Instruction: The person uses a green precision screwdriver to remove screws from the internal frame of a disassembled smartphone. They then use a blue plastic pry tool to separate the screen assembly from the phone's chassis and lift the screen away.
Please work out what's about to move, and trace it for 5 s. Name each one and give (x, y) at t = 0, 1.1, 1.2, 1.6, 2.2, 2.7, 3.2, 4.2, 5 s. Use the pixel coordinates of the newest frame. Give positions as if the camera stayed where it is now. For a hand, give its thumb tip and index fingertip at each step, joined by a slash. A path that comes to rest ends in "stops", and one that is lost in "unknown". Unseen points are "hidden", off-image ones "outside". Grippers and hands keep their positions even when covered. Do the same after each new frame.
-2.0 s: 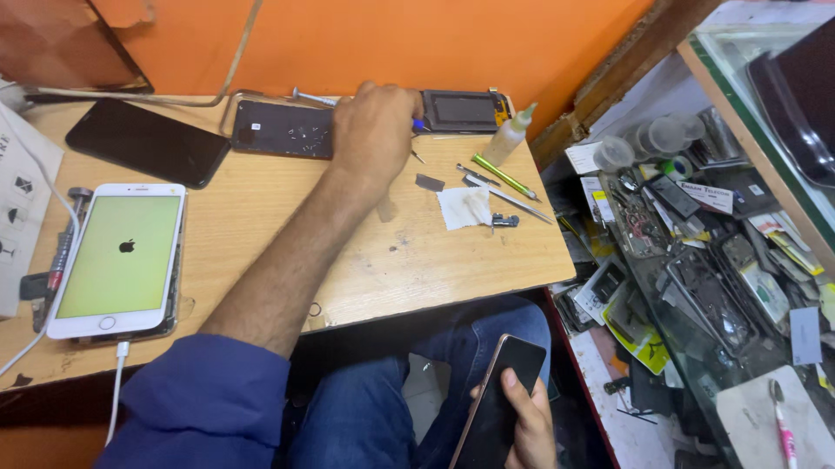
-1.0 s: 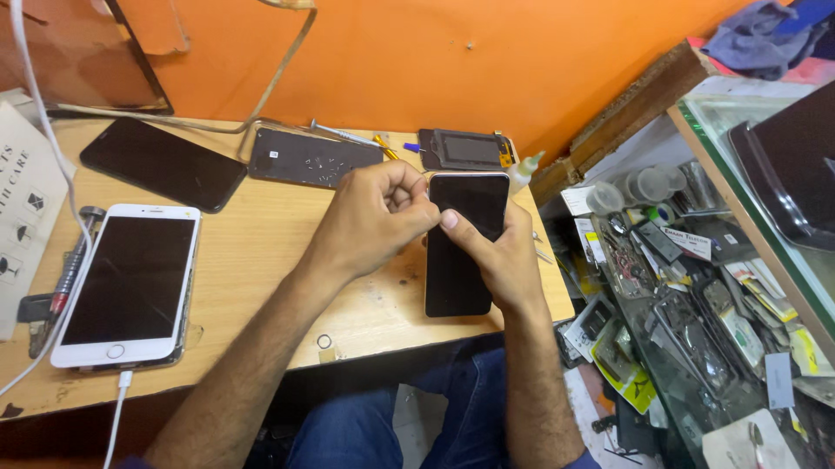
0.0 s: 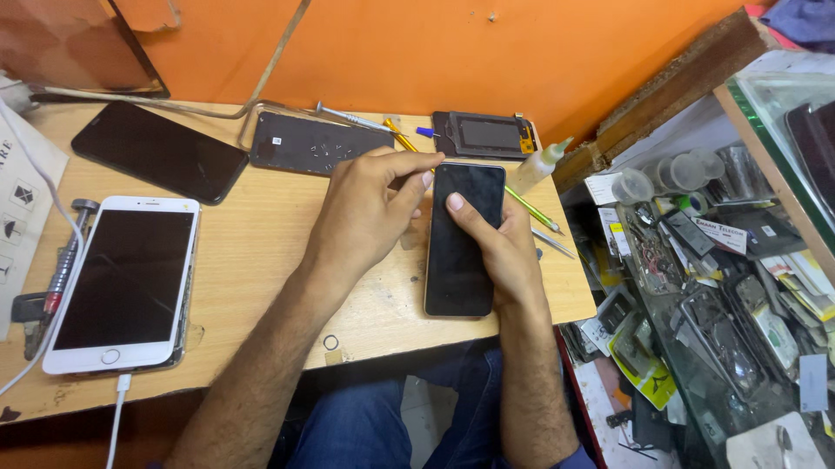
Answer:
black-screen smartphone: (465, 238) (465, 244) (466, 242) (472, 239) (472, 241) (473, 242) (473, 243) (475, 277) (459, 262)
silver phone midframe: hidden hidden hidden hidden hidden hidden hidden (474, 278) (459, 263)
silver SIM tray: hidden (431, 183) (423, 178) (309, 140) (310, 150) stops
left hand: (427, 175)/(440, 155) (412, 175)/(427, 164) (407, 170)/(418, 161) (296, 132)/(295, 125) (384, 212)/(378, 200) (383, 223)/(371, 220) (305, 127)/(292, 125) (412, 267)/(405, 237) (397, 267)/(381, 241)
right hand: (453, 200)/(449, 194) (456, 203)/(450, 204) (459, 201)/(452, 202) (471, 197)/(463, 198) (472, 199)/(463, 198) (473, 201)/(464, 198) (473, 201)/(465, 196) (553, 266)/(463, 229) (474, 271)/(484, 255)

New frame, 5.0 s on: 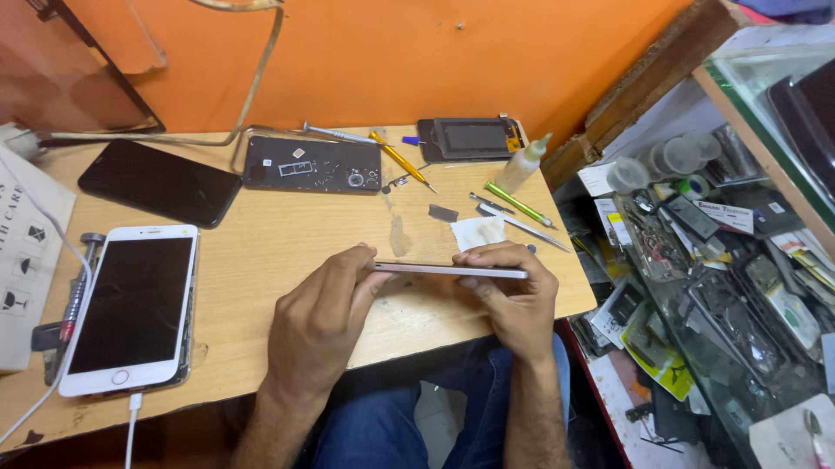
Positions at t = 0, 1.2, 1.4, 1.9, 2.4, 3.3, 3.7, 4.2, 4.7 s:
black-screen smartphone: (449, 270) (466, 278) (478, 279) (497, 277) (476, 264) (437, 270) (415, 260) (382, 258) (363, 257)
silver phone midframe: (449, 271) (466, 280) (478, 282) (497, 282) (476, 264) (437, 270) (415, 260) (382, 258) (363, 257)
left hand: (388, 280)/(369, 256) (444, 296)/(422, 269) (461, 302)/(446, 270) (467, 288)/(464, 275) (453, 268)/(428, 254) (409, 267)/(388, 248) (426, 277)/(377, 244) (388, 248)/(362, 230) (340, 252)/(320, 238)
right hand: (467, 277)/(475, 261) (462, 272)/(474, 263) (464, 273)/(474, 264) (466, 275)/(496, 252) (455, 272)/(476, 241) (428, 272)/(449, 246) (417, 268)/(431, 242) (386, 263)/(400, 244) (375, 265)/(376, 235)

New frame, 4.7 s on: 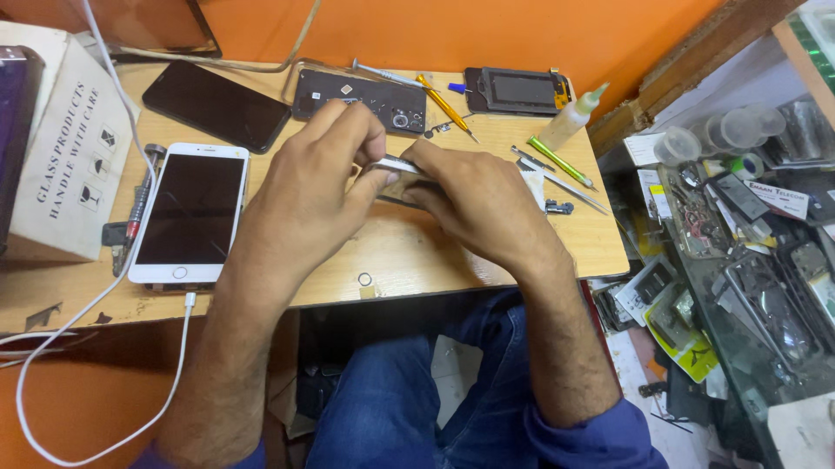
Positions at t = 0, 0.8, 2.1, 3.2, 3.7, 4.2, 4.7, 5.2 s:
black-screen smartphone: (404, 182) (472, 157) (478, 159) (459, 175) (450, 183) (477, 161) (478, 158) (494, 170)
silver phone midframe: (404, 182) (472, 157) (478, 159) (459, 175) (450, 183) (474, 161) (475, 155) (481, 155)
left hand: (383, 174)/(366, 155) (427, 189)/(404, 188) (510, 129)/(462, 98) (452, 148)/(434, 119) (435, 174)/(422, 130) (461, 156)/(446, 98) (509, 237)/(455, 174) (471, 212)/(433, 157)
right hand: (414, 194)/(418, 163) (460, 179)/(510, 118) (458, 185)/(525, 111) (482, 198)/(451, 113) (472, 192)/(456, 168) (470, 165)/(457, 129) (547, 142)/(479, 127) (531, 161)/(477, 135)

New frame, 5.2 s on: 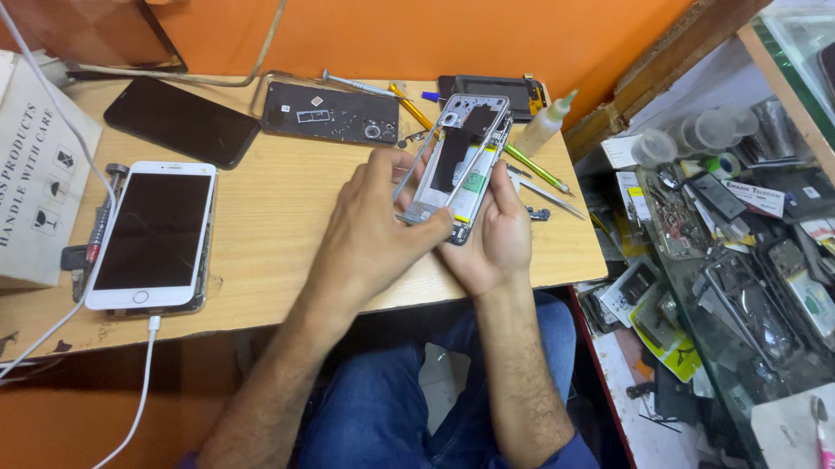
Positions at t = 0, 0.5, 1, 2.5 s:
silver phone midframe: (451, 159) (423, 135) (349, 80) (339, 101)
left hand: (444, 217)/(404, 163) (392, 169)/(380, 138) (323, 112)/(317, 68) (291, 141)/(312, 66)
right hand: (504, 163)/(448, 138) (511, 169)/(462, 140) (518, 174)/(466, 143) (523, 176)/(474, 142)

